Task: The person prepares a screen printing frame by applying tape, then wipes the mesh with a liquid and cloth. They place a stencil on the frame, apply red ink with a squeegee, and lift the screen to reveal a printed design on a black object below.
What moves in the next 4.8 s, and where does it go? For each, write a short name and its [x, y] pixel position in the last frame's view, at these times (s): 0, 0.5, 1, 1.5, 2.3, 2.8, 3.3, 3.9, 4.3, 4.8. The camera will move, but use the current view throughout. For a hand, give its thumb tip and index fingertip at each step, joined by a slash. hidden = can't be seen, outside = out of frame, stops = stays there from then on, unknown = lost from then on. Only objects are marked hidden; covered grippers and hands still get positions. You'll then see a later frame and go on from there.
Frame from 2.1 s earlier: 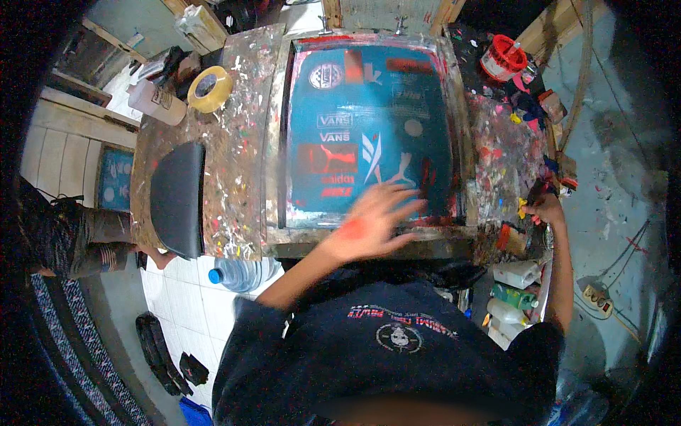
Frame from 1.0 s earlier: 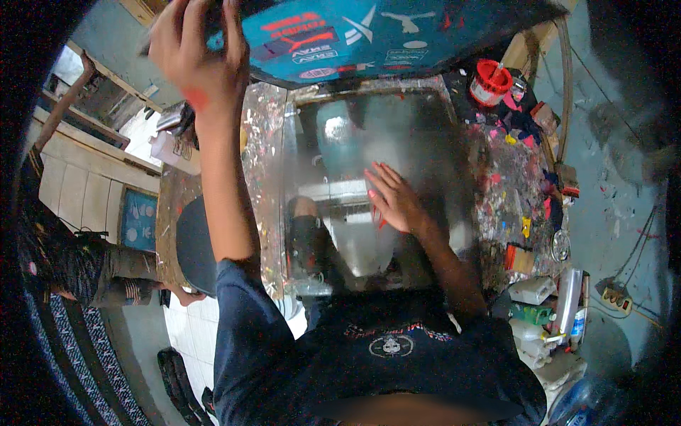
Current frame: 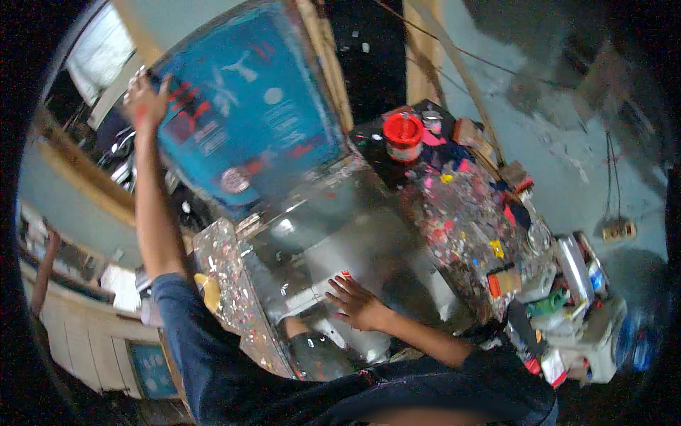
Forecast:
blue mesh screen printing frame: [247, 106] [233, 194] stops
translucent squeeze bottle: [151, 311] [151, 311] [151, 311] [164, 315] [448, 323] [443, 316] [326, 280] [159, 312] [163, 311] [179, 319]
left hand: [181, 77]/[158, 68] [371, 298]/[345, 267] [380, 317]/[364, 270] [374, 323]/[353, 276] [363, 334]/[332, 279] [365, 334]/[332, 279] [368, 331]/[336, 278] [365, 326]/[345, 279] [362, 333]/[338, 283] [359, 336]/[326, 282]
right hand: [340, 313]/[333, 290] [365, 290]/[356, 278] [179, 309]/[170, 268] [164, 324]/[156, 284] [432, 336]/[435, 301] [426, 327]/[431, 292] [332, 289]/[327, 231] [164, 331]/[157, 304] [173, 330]/[167, 290] [448, 162]/[456, 159]

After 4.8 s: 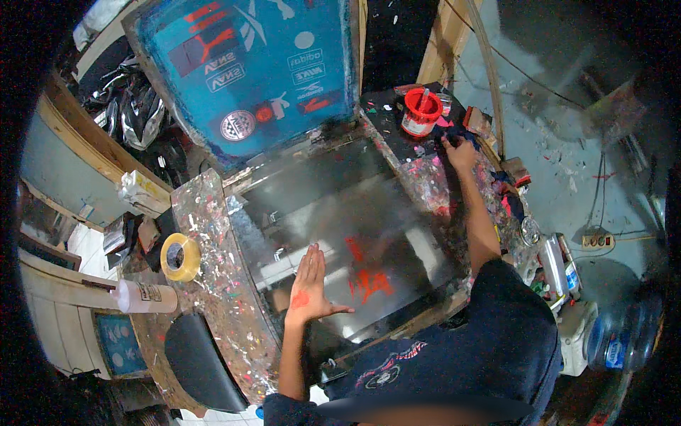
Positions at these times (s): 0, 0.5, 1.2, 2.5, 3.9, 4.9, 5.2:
small dark cloth scrap: [458, 136] [485, 138] [399, 260] [354, 257] [380, 256] [349, 205] [351, 205]
right hand: [446, 140]/[454, 139] [486, 138]/[489, 138] [413, 254]/[406, 243] [378, 288]/[353, 275] [377, 300]/[370, 273] [346, 254]/[342, 227] [343, 255]/[340, 228]

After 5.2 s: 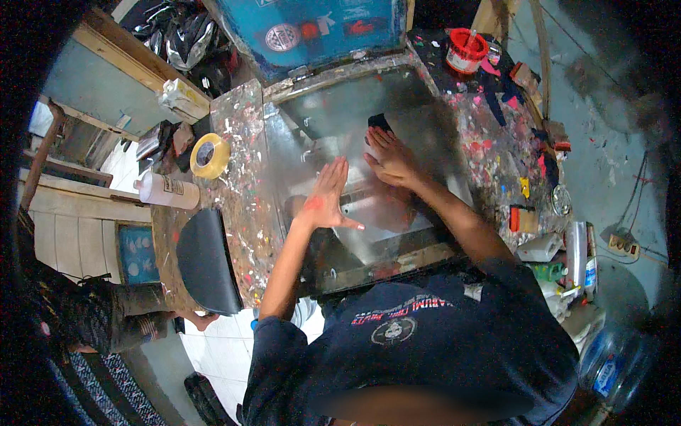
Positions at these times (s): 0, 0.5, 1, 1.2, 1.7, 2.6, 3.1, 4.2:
small dark cloth scrap: [379, 125] [376, 192] [504, 78] hidden hidden hidden hidden hidden
dark navy cloth strip: [494, 98] [494, 98] [489, 98] [488, 99] [459, 122] [370, 177] [410, 153] [391, 231]
right hand: [364, 172]/[366, 147] [384, 216]/[375, 201] [499, 83]/[502, 74] [491, 113]/[491, 101] [455, 104]/[449, 100] [376, 175]/[369, 155] [393, 211]/[383, 200] [387, 257]/[397, 226]

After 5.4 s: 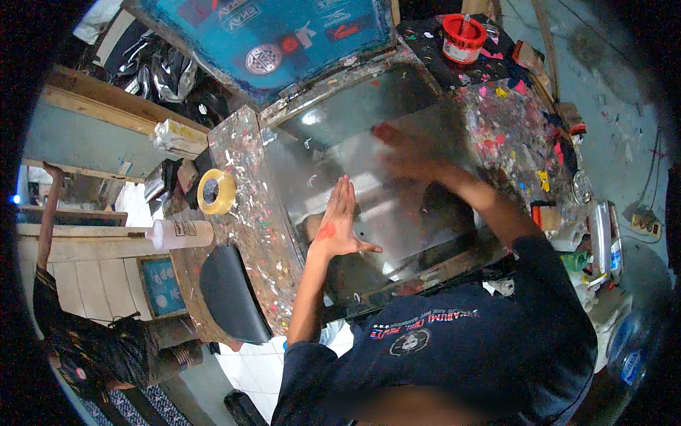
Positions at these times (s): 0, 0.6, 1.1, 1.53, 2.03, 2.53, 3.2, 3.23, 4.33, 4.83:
blue mesh screen printing frame: [277, 37] [277, 37] [277, 37] [277, 37] [277, 37] [272, 4] [378, 184] [380, 182] [372, 175] [372, 175]
dark navy cloth strip: [381, 132] [447, 178] [422, 246] [420, 127] [357, 154] [355, 155] hidden hidden [413, 201] [405, 238]
left hand: [378, 250]/[349, 181] [375, 251]/[350, 184] [375, 251]/[350, 183] [378, 251]/[351, 182] [246, 31]/[209, 0] unknown
right hand: [375, 220]/[363, 194] [422, 233]/[425, 206] [422, 270]/[431, 238] [403, 177]/[402, 151] [365, 201]/[350, 161] [363, 201]/[348, 161] [405, 273]/[402, 258] [405, 276]/[403, 263] [413, 206]/[408, 199] [414, 232]/[400, 227]

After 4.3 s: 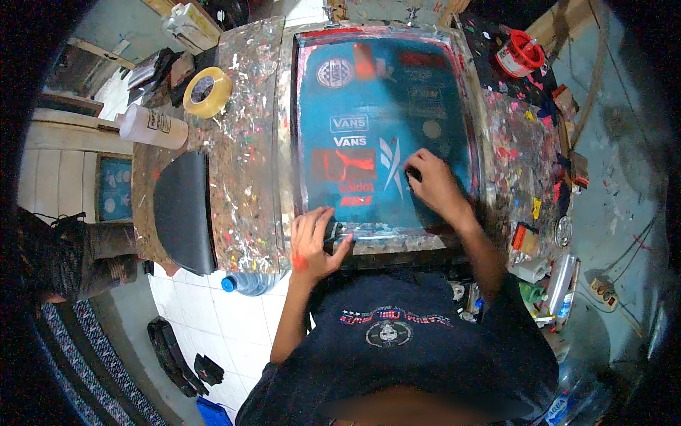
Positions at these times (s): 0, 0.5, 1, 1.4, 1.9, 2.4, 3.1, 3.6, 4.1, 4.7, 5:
dark navy cloth strip: [413, 173] [390, 206] [376, 194] [382, 203] [536, 107] hidden hidden hidden hidden hidden hidden
red ink tub: [518, 54] [518, 54] [518, 54] [518, 54] [518, 54] [529, 57] [379, 154] [373, 138] [353, 109] [336, 100] [339, 103]
ink-covered spoon: [529, 44] [529, 44] [529, 44] [529, 44] [529, 44] [542, 52] [390, 134] [396, 132] [404, 117] [419, 125] [426, 125]
left hand: [348, 235]/[332, 210] [349, 236]/[334, 213] [350, 236]/[335, 212] [350, 235]/[335, 214] [346, 233]/[333, 212] [418, 130]/[409, 92] [394, 187]/[353, 117] [380, 165]/[348, 104] [353, 138]/[366, 86] [344, 127]/[336, 69] [349, 131]/[344, 72]
right hand: [411, 178]/[409, 169] [402, 203]/[389, 194] [392, 195]/[375, 189] [390, 201]/[378, 192] [526, 108]/[540, 95] [515, 55]/[546, 44] [398, 141]/[402, 117] [403, 136]/[410, 133] [421, 112]/[418, 120] [457, 126]/[456, 131] [461, 134]/[463, 132]

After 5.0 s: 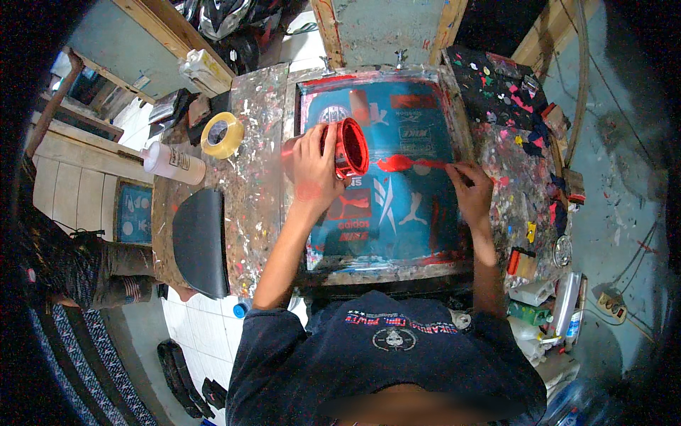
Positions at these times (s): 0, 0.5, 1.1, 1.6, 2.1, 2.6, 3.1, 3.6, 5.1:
red ink tub: [332, 150] [342, 145] [370, 131] [484, 70] [511, 82] [501, 68] [499, 74] stops
ink-covered spoon: [415, 163] [427, 169] [385, 126] hidden hidden hidden hidden hidden hidden
small wooden squeegee with orange blade: [521, 263] [521, 263] [521, 263] [521, 263] [521, 263] [527, 273] [525, 260] [441, 181] [400, 151]
left hand: [345, 173]/[336, 122] [345, 166]/[361, 117] [371, 158]/[364, 99] [493, 87]/[475, 47] [523, 97]/[511, 62] [520, 88]/[498, 50] [506, 93]/[492, 56] [369, 239]/[356, 207] [345, 286]/[344, 264]
right hand: [447, 169]/[451, 166] [454, 185]/[454, 177] [399, 134]/[395, 119] [524, 175]/[520, 165] [510, 274]/[534, 267] [530, 272]/[543, 274] [531, 258]/[543, 258] [440, 185]/[448, 162] [397, 150]/[401, 129]

